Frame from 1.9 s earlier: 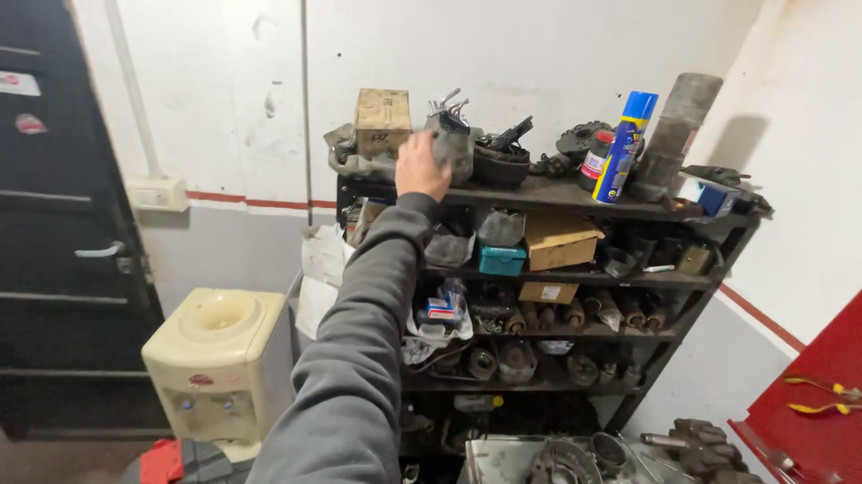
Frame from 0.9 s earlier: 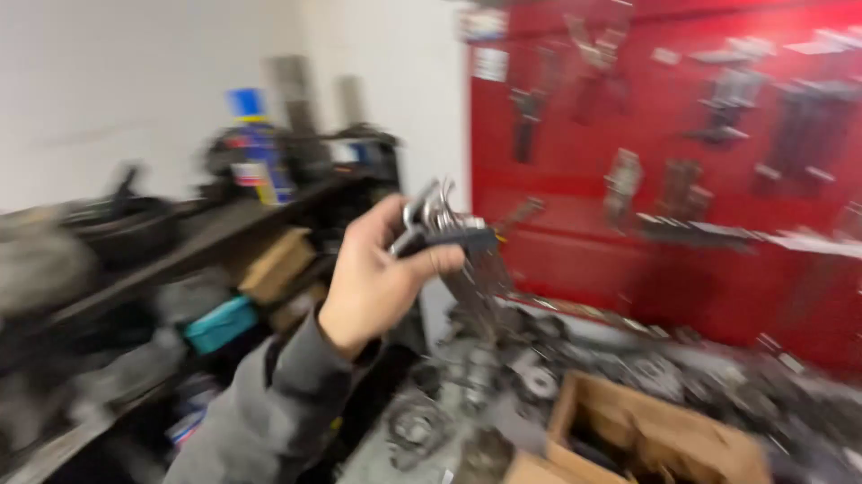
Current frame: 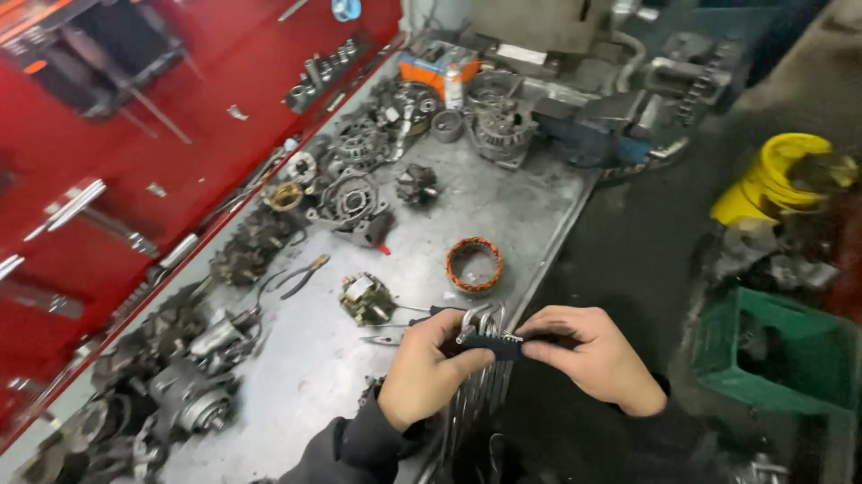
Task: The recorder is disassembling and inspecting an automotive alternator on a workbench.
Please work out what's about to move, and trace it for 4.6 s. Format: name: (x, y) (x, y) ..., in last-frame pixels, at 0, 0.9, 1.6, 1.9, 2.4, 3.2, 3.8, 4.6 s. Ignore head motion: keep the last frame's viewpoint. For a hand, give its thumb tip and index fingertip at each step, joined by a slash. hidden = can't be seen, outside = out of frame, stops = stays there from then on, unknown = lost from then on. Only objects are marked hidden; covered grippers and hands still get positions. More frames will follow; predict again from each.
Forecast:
hex key set in dark holder: (486, 360) (746, 244) outside outside outside outside outside outside
single silver hex key: hidden (775, 223) outside outside outside outside outside hidden
left hand: (489, 356)/(484, 329) (743, 245)/(729, 220) (859, 169)/(845, 152) outside outside outside outside outside
right hand: (528, 348)/(521, 331) (804, 208)/(800, 205) outside outside outside outside outside outside

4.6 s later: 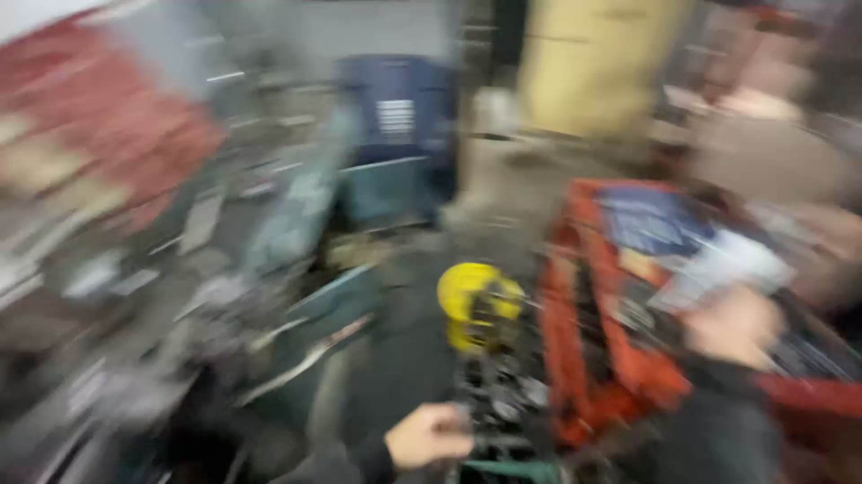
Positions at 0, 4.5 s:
left hand: (464, 438)/(464, 431) outside
right hand: (637, 237)/(629, 240) outside

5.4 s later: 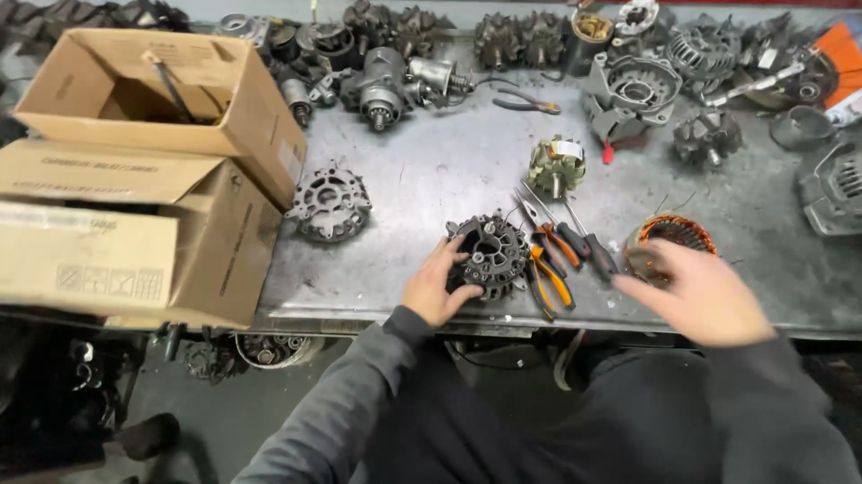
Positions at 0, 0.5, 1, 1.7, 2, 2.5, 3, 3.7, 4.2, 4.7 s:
dark alternator housing with rectifier: (488, 255) (488, 253) (485, 250) (491, 253) (487, 250) (484, 248) (485, 247) (485, 247) (489, 248) (493, 232)
yellow-orange handled side cutters: (545, 273) (545, 273) (548, 277) (580, 299) (487, 330) (480, 323) (478, 324) (476, 320) (469, 324) (579, 298)
left hand: (478, 292)/(459, 242) (480, 291)/(463, 260) (484, 289)/(465, 262) (483, 296)/(473, 221) (475, 296)/(477, 247) (472, 292)/(471, 249) (474, 292)/(470, 249) (463, 290)/(471, 249) (460, 285)/(474, 249) (480, 272)/(484, 217)
right hand: (625, 282)/(638, 253) (539, 259)/(547, 240) (545, 272)/(550, 249) (565, 291)/(555, 282) (486, 331)/(464, 303) (483, 328)/(463, 296) (481, 327)/(462, 298) (480, 318)/(461, 296) (467, 306)/(458, 301) (559, 289)/(555, 279)

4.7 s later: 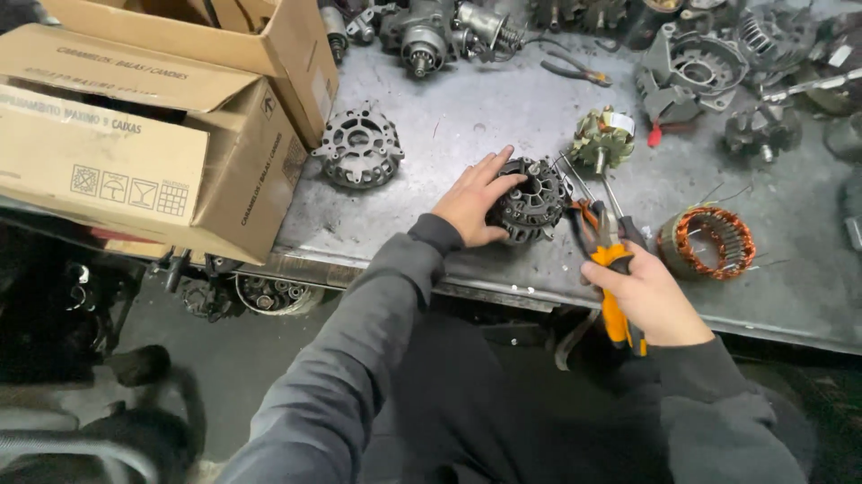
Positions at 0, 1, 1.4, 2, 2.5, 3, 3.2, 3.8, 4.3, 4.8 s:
yellow-orange handled side cutters: (616, 276) (585, 270) (577, 266) (584, 270) (583, 271) (590, 265) (592, 262) (587, 259) (569, 249) (565, 248)
left hand: (509, 240)/(523, 182) (533, 226)/(531, 191) (529, 230)/(534, 196) (531, 228)/(534, 195) (539, 217)/(533, 193) (537, 207)/(533, 193) (536, 206)/(534, 192) (534, 205)/(531, 193) (533, 207)/(531, 192) (533, 234)/(534, 195)
right hand: (593, 264)/(588, 255) (588, 279)/(575, 255) (577, 282)/(560, 270) (570, 269)/(568, 270) (566, 272)/(573, 274) (569, 267)/(582, 269) (575, 269)/(596, 257) (568, 273)/(592, 252) (582, 261)/(592, 248) (581, 257)/(586, 258)

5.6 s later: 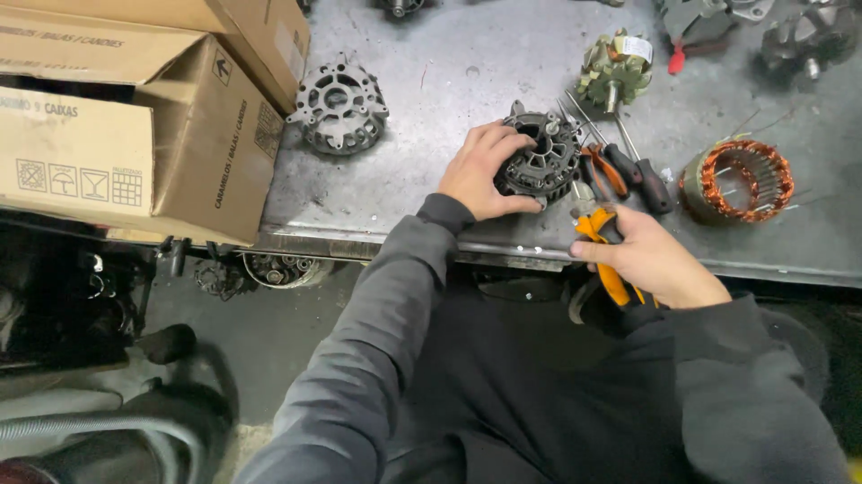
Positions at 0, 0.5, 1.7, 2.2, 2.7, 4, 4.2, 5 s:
yellow-orange handled side cutters: (602, 239) (607, 206) (601, 198) (627, 201) (607, 193) (587, 244) stops
left hand: (536, 205)/(529, 142) (564, 206)/(534, 157) (562, 208)/(537, 157) (538, 210)/(534, 150) (530, 215)/(536, 154) stops
right hand: (577, 243)/(575, 230) (625, 220)/(623, 186) (591, 207)/(622, 189) (618, 215)/(642, 189) (617, 219)/(622, 170) (564, 250)/(567, 228) (559, 248)/(556, 239) (557, 250)/(557, 248)

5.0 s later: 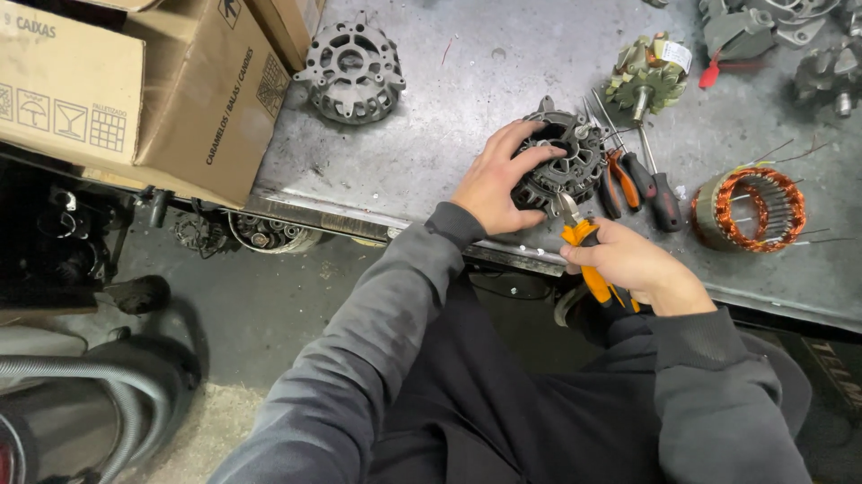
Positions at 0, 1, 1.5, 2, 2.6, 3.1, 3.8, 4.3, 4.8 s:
dark alternator housing with rectifier: (559, 157) (558, 156) (557, 157) (554, 158) (558, 160) (555, 177) (554, 175) (542, 157) (543, 156)
yellow-orange handled side cutters: (587, 250) (585, 222) (618, 213) (619, 205) (646, 199) (633, 212) (644, 213) (628, 206) (618, 188)
left hand: (537, 216)/(559, 151) (539, 217)/(559, 151) (549, 220)/(556, 151) (547, 221)/(554, 151) (552, 211)/(554, 150) (534, 219)/(548, 167) (529, 214)/(550, 163) (594, 187)/(589, 165) (599, 160)/(580, 159)
right hand: (563, 252)/(562, 250) (581, 246)/(614, 228) (631, 233)/(641, 210) (632, 223)/(645, 206) (637, 214)/(666, 199) (649, 232)/(653, 189) (625, 218)/(657, 208) (634, 225)/(644, 190) (637, 211)/(642, 173)

